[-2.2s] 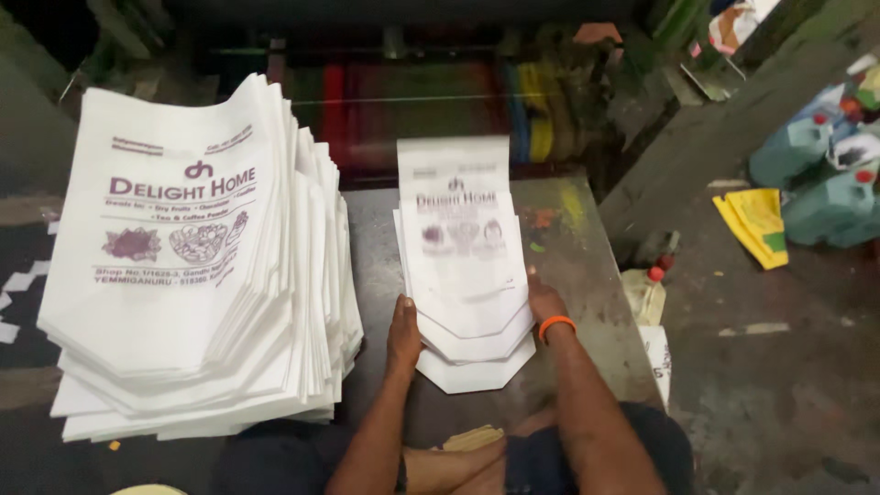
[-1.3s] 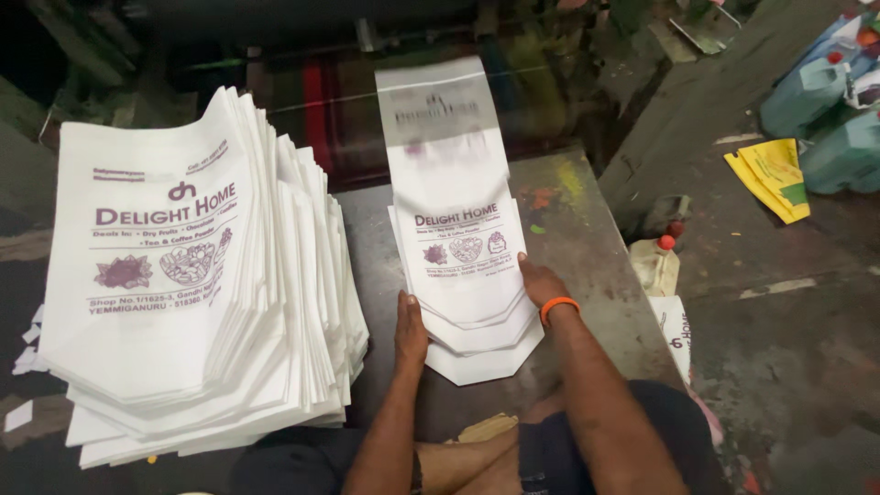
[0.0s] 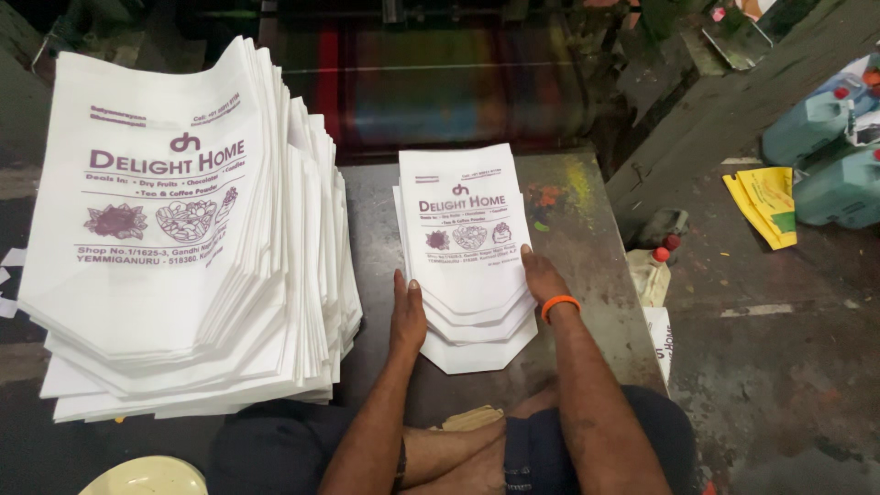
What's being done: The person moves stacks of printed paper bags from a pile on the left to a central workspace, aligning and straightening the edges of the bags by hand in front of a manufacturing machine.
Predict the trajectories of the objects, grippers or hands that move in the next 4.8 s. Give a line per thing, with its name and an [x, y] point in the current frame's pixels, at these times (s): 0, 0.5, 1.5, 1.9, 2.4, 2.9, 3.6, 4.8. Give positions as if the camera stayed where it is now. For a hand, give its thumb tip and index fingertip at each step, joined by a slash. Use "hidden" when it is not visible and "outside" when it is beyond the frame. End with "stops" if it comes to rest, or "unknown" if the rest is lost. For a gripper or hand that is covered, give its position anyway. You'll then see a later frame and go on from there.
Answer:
left hand: [414, 281]/[397, 270] [417, 285]/[398, 271] [451, 334]/[389, 276] [444, 342]/[388, 274] [445, 321]/[396, 270] [417, 286]/[392, 277] [406, 284]/[394, 273] [407, 283]/[394, 274]
right hand: [526, 247]/[529, 256] [528, 248]/[529, 258] [520, 251]/[516, 275] [533, 242]/[515, 266] [529, 251]/[531, 259] [530, 249]/[530, 263] [522, 251]/[530, 258] [515, 250]/[535, 245]

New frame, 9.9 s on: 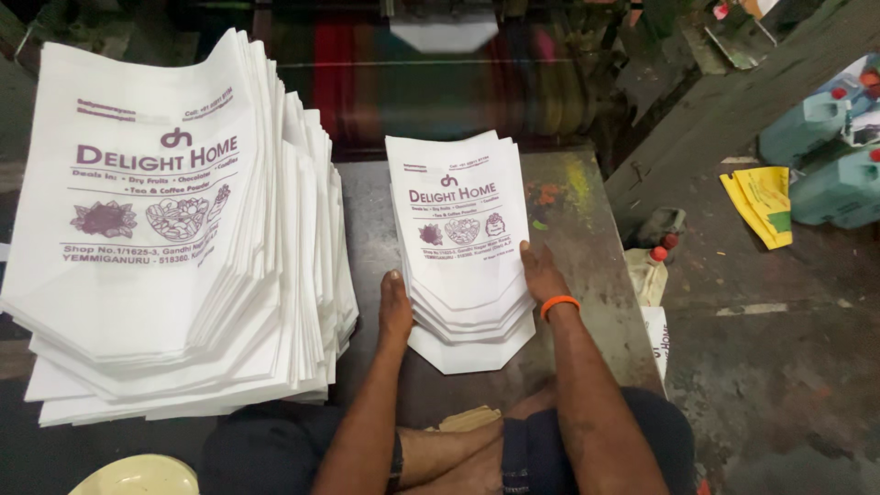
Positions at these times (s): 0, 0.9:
right hand: [524, 246]/[546, 244] [541, 237]/[530, 269]

